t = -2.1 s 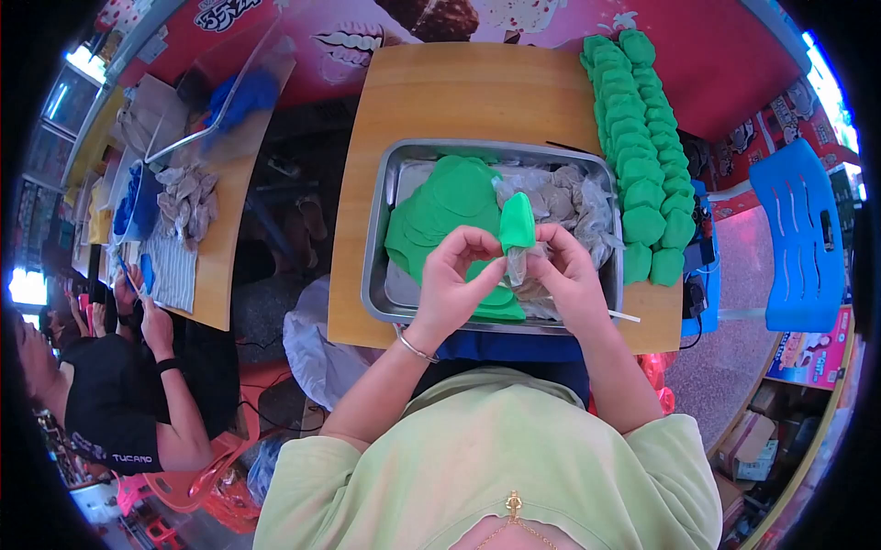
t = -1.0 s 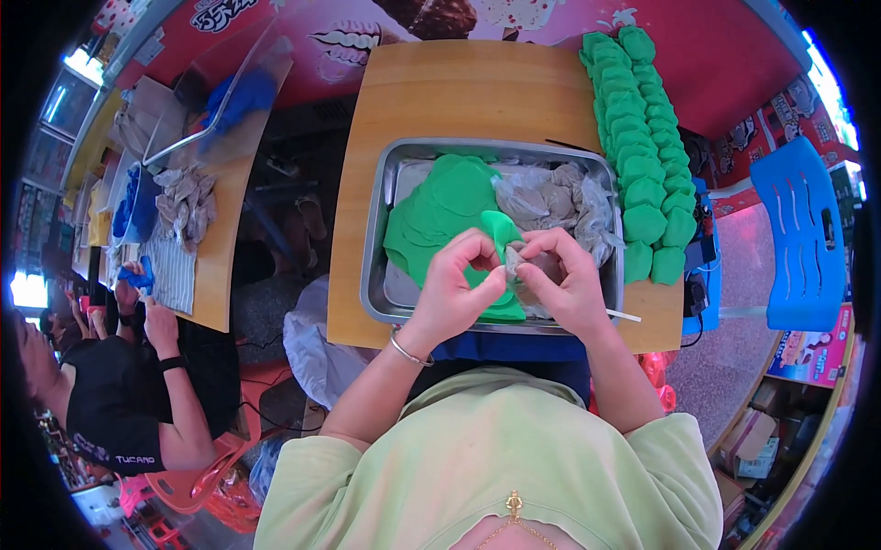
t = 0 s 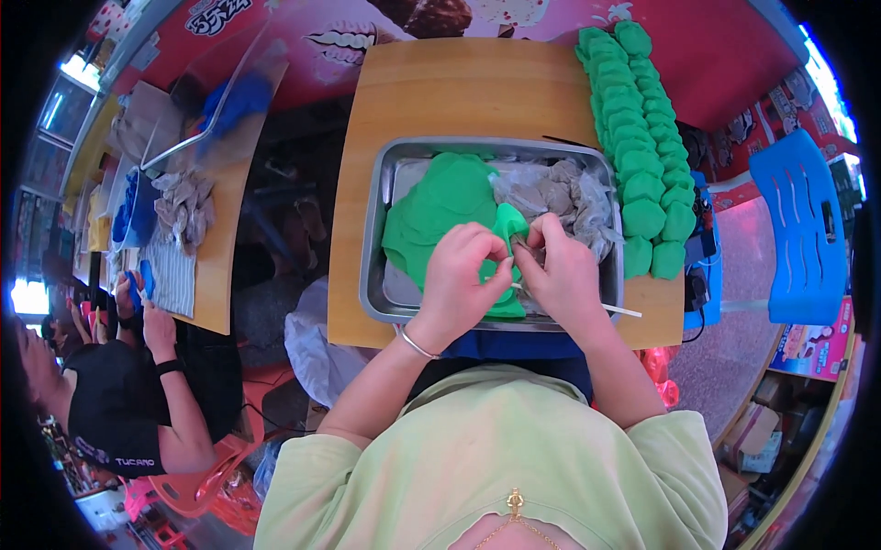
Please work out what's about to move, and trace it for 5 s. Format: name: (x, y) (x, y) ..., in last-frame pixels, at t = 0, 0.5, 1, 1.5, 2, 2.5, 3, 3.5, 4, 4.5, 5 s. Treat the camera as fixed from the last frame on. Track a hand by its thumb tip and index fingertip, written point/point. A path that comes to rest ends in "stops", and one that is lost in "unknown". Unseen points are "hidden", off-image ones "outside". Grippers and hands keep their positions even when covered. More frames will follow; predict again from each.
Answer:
green hexagonal fabric pouch: (509, 225) (499, 228) (495, 245) (479, 252) (501, 266) (514, 269) (528, 285) (521, 279) (514, 279) stops
small grey-brown filling bag: (520, 247) (518, 254) (524, 263) (524, 255) (530, 252) (528, 261) (538, 255) (535, 266) (529, 270) (532, 267) (534, 263)
left hand: (510, 261)/(500, 254) (509, 263)/(501, 258) (503, 251)/(498, 224) (486, 254)/(484, 222) (505, 273)/(498, 252) (504, 271)/(500, 259) (514, 277)/(508, 268) (509, 273)/(503, 267) (507, 283)/(502, 274) (507, 282)/(503, 273) (506, 273)/(501, 265)
right hand: (516, 249)/(536, 238) (526, 248)/(530, 231) (530, 264)/(529, 245) (541, 257)/(533, 227) (537, 255)/(522, 229) (534, 262)/(527, 249) (536, 265)/(537, 242) (549, 273)/(537, 260) (537, 274)/(534, 263) (534, 275)/(538, 264) (536, 270)/(530, 257)

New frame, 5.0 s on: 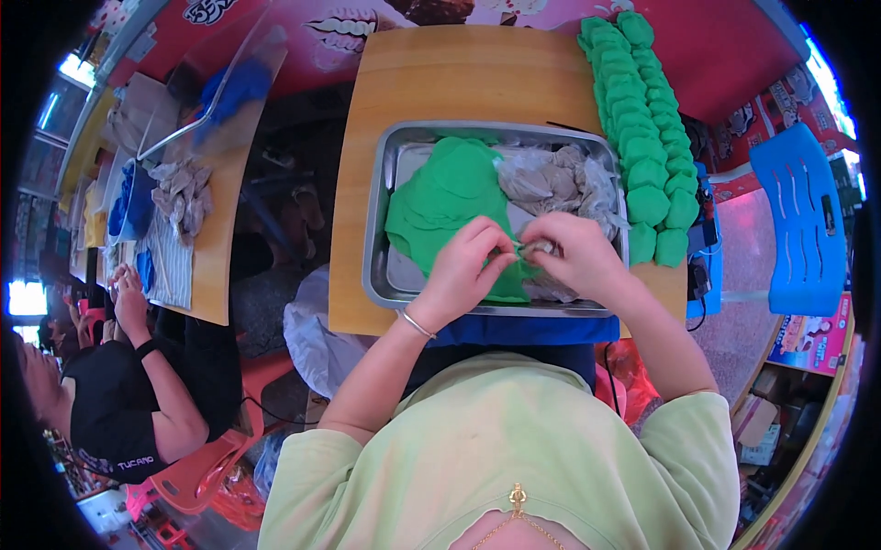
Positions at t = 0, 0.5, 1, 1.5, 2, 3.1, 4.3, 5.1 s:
green hexagonal fabric pouch: (520, 258) (508, 249) (504, 232) (505, 247) (508, 250) (508, 246) (502, 234) (593, 220)
small grey-brown filling bag: (541, 247) (532, 241) (527, 227) (523, 242) (516, 242) hidden hidden hidden
left hand: (513, 258)/(508, 249) (507, 234)/(501, 227) (513, 229)/(505, 219) (505, 252)/(498, 242) (503, 251)/(499, 245) (499, 248)/(495, 241) (498, 247)/(496, 228) (443, 174)/(526, 164)
right hand: (543, 254)/(537, 241) (543, 253)/(531, 228) (528, 231)/(533, 211) (522, 241)/(529, 226) (523, 244)/(529, 229) (529, 260)/(527, 243) (535, 235)/(533, 223) (594, 183)/(588, 197)

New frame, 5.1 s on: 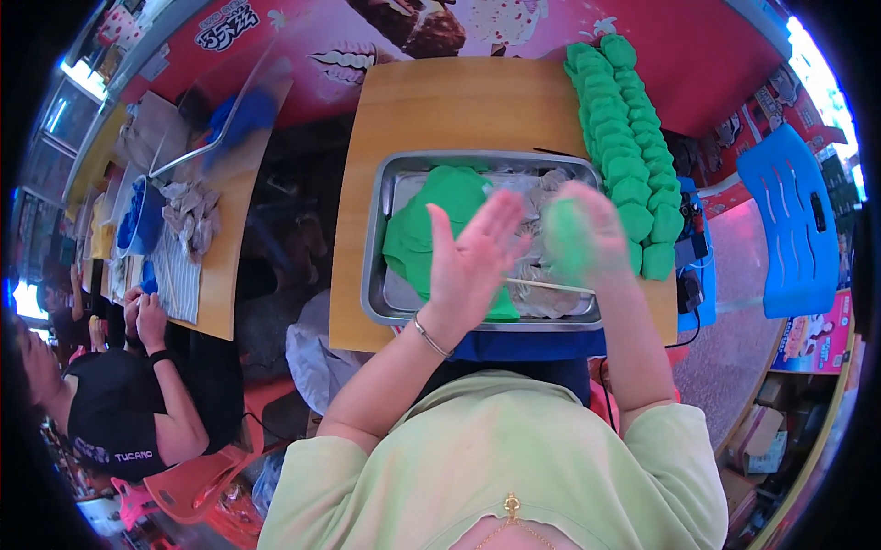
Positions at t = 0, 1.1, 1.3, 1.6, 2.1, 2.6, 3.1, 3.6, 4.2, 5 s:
green hexagonal fabric pouch: (567, 236) (537, 228) (551, 227) (561, 219) (576, 206) (581, 203) (576, 201) (555, 196) (549, 185) (584, 165)
left hand: (432, 201)/(509, 190) (465, 199)/(541, 196) (549, 235)/(553, 198) (560, 237)/(565, 195) (577, 221)/(587, 191) (578, 208)/(587, 190) (571, 204)/(574, 187) (559, 203)/(553, 186) (555, 187)/(545, 170) (557, 176)/(560, 161)
right hand: (566, 202)/(562, 216) (540, 212)/(537, 179) (560, 213)/(557, 190) (576, 227)/(583, 207) (588, 224)/(581, 202) (589, 214)/(572, 183) (599, 184)/(602, 183) (586, 194)/(586, 194) (576, 209)/(583, 179) (598, 172)/(599, 157)

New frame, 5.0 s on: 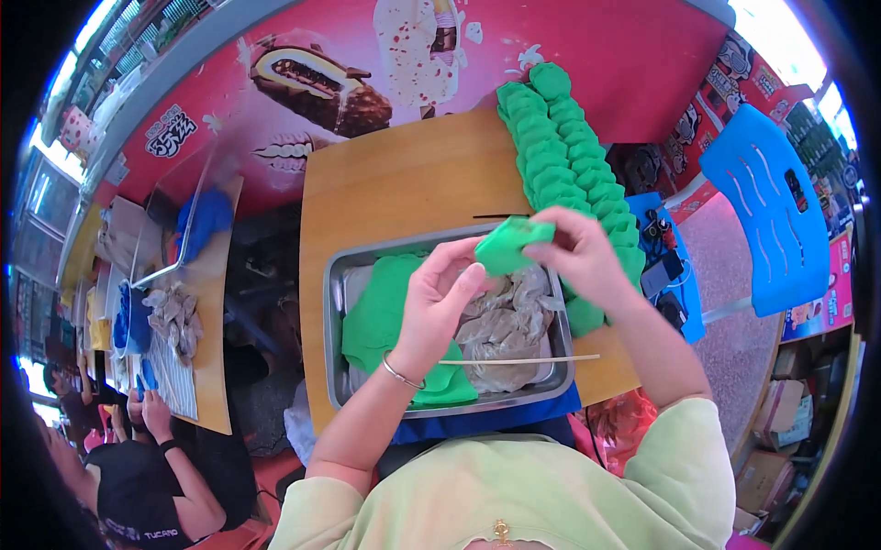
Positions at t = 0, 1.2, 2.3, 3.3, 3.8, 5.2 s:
green hexagonal fabric pouch: (512, 245) (517, 80) (510, 91) stops
green hexagonal fabric pouch: hidden hidden hidden (395, 291) (432, 370) (429, 366)
left hand: (482, 267)/(484, 247) (416, 296)/(422, 291) (411, 332)/(405, 306) (390, 299)/(390, 292) (427, 372)/(422, 362) (441, 374)/(433, 382)
right hand: (530, 246)/(531, 228) (532, 71)/(536, 62) (516, 157)/(512, 143) (482, 381)/(473, 362) (453, 367)/(444, 349) (434, 395)/(455, 366)

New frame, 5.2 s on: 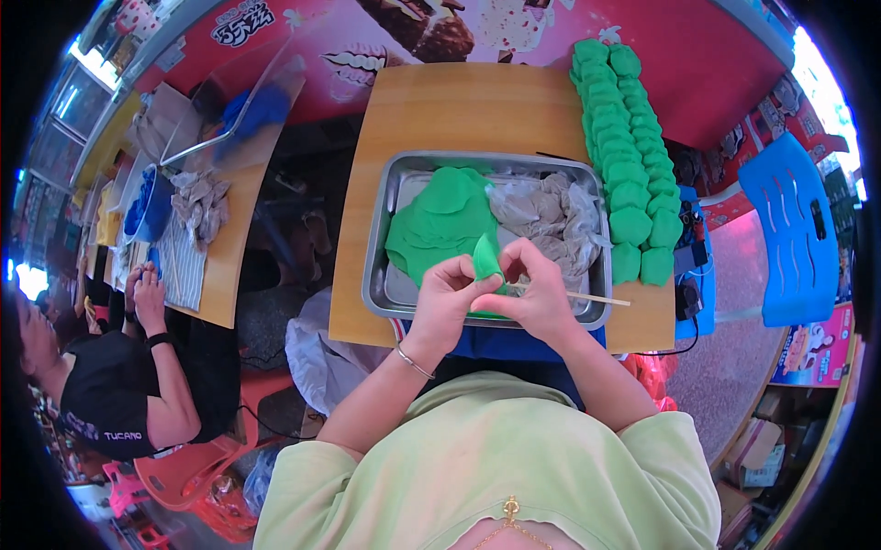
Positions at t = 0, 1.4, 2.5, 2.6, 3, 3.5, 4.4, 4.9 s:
green hexagonal fabric pouch: (486, 261) (481, 245) (480, 231) (475, 226) (481, 221) (482, 223) (474, 215) (471, 220)
left hand: (496, 272)/(486, 279) (483, 254)/(475, 256) (487, 252)/(473, 256) (483, 245)/(470, 248) (483, 240)/(476, 233) (483, 234)/(478, 226) (467, 222)/(471, 221) (484, 233)/(473, 233)
right hand: (485, 292)/(512, 266) (497, 255)/(504, 241) (500, 241)/(496, 227) (502, 240)/(495, 228) (502, 237)/(502, 224) (502, 233)/(500, 220) (492, 225)/(499, 211) (491, 222)/(492, 211)

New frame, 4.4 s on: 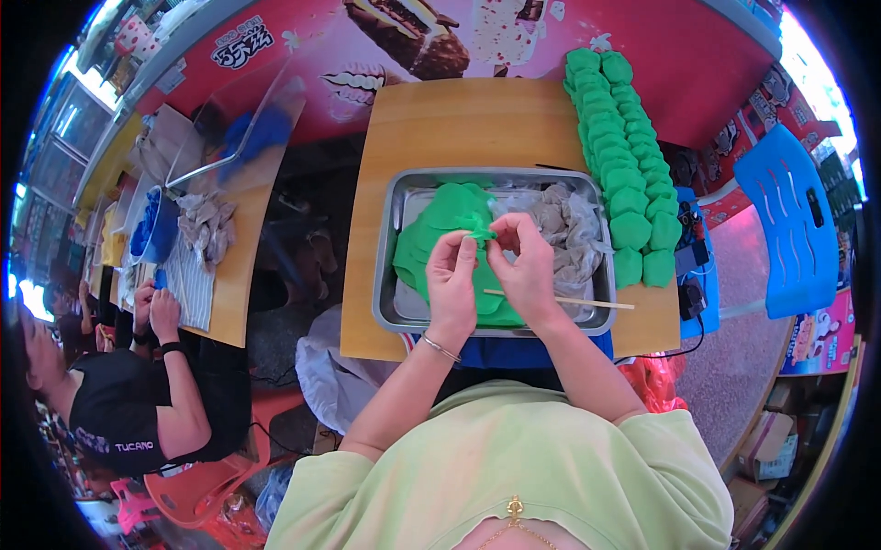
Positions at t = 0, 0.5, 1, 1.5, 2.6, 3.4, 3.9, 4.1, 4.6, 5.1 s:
green hexagonal fabric pouch: (478, 230) (475, 234) (480, 230) (486, 236) (492, 258) (482, 292) (487, 254) (487, 266) (493, 258) (493, 260)
left hand: (471, 236)/(475, 235) (488, 246)/(478, 247) (485, 239)/(473, 233) (496, 247)/(488, 239) (495, 261)/(489, 263) (490, 290)/(495, 286) (491, 256)/(498, 250) (490, 265)/(493, 264) (494, 254)/(502, 254) (491, 261)/(499, 259)
right hand: (496, 238)/(502, 224) (495, 235)/(495, 224) (501, 229)/(501, 218) (504, 233)/(504, 219) (507, 240)/(504, 227) (507, 275)/(501, 262) (507, 252)/(505, 242) (511, 244)/(510, 236) stops

